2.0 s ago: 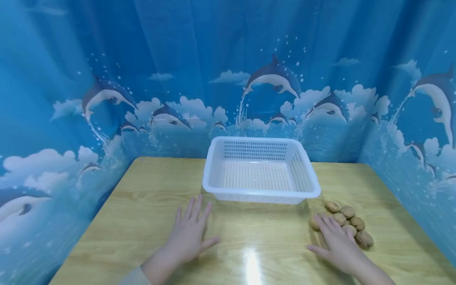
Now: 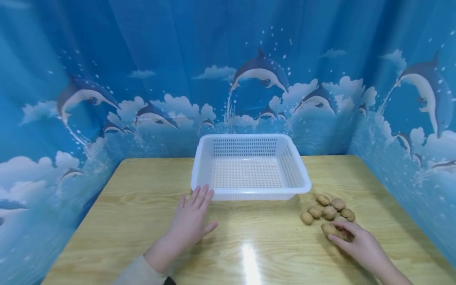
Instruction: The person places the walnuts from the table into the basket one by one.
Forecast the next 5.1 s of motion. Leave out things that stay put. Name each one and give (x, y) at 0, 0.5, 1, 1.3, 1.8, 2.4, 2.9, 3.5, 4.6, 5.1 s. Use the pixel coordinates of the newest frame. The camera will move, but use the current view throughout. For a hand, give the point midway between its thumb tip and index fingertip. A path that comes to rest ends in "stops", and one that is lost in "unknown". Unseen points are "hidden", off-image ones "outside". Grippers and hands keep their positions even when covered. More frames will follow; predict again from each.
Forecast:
light brown walnut: (328, 230) (325, 222) (318, 214) (312, 210) (302, 196) (296, 189) (286, 179) (272, 164) (245, 141) (231, 140)
right hand: (329, 232) (326, 221) (319, 213) (313, 209) (305, 194) (297, 186) (288, 176) (276, 160) (247, 140) (233, 138)

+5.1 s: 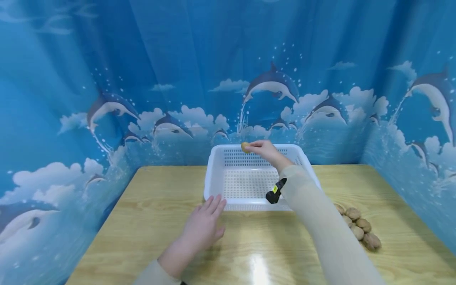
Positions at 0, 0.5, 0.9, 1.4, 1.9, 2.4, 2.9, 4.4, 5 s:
light brown walnut: (245, 147) (238, 152) (235, 166) (227, 173) stops
large dark brown walnut: (371, 241) (371, 241) (371, 241) (371, 241) (371, 241) (371, 241) (371, 241) (372, 242) (368, 230)
right hand: (246, 146) (237, 153) (233, 167) (235, 159) (261, 152) (293, 160) (335, 178) (373, 240) (371, 229)

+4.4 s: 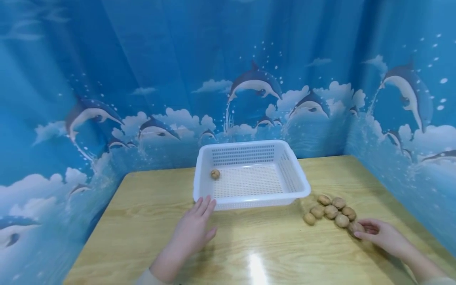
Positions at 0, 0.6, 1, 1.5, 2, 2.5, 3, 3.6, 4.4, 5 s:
large dark brown walnut: (356, 229) (351, 217) (334, 203) (302, 187) (285, 176) (266, 161) (249, 151) (235, 150) (224, 168) (224, 168)
right hand: (357, 227) (355, 216) (337, 203) (305, 185) (287, 175) (267, 160) (250, 149) (234, 150) (224, 163) (233, 149)

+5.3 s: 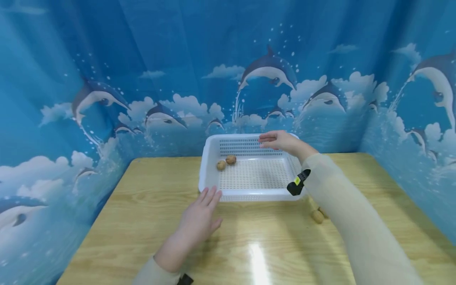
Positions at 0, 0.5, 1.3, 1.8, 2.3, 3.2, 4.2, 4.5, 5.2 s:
small pale walnut: (317, 216) (317, 216) (317, 216) (317, 216) (318, 218) (327, 215) (334, 194) (330, 187) (327, 186)
right hand: (258, 141) (277, 157) (311, 176) (325, 195) (316, 215) (326, 216) (334, 193) (331, 186) (327, 185)

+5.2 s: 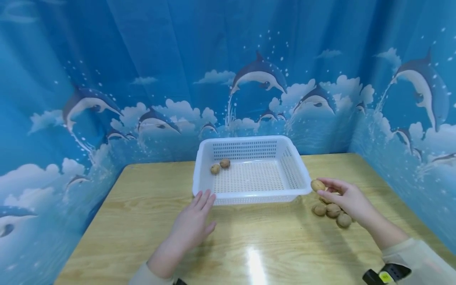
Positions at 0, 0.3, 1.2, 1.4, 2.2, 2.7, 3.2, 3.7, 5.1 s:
small pale walnut: (318, 185) (314, 184) (294, 168) (285, 162) (256, 146) (247, 145) (243, 160) (239, 164) (238, 166)
right hand: (318, 185) (316, 183) (294, 166) (286, 160) (255, 146) (246, 146) (242, 160) (238, 162) (308, 169)

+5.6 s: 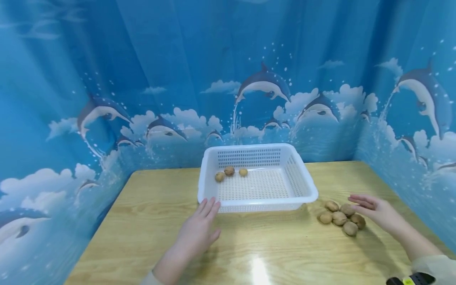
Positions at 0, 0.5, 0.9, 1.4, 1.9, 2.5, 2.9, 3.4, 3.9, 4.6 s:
brown walnut: (358, 221) (358, 221) (358, 219) (360, 217) (353, 210) (339, 190) (324, 182) (311, 172) (295, 164) (274, 155)
right hand: (349, 201) (358, 218) (359, 219) (363, 215) (356, 209) (342, 189) (328, 181) (313, 171) (296, 161) (275, 153)

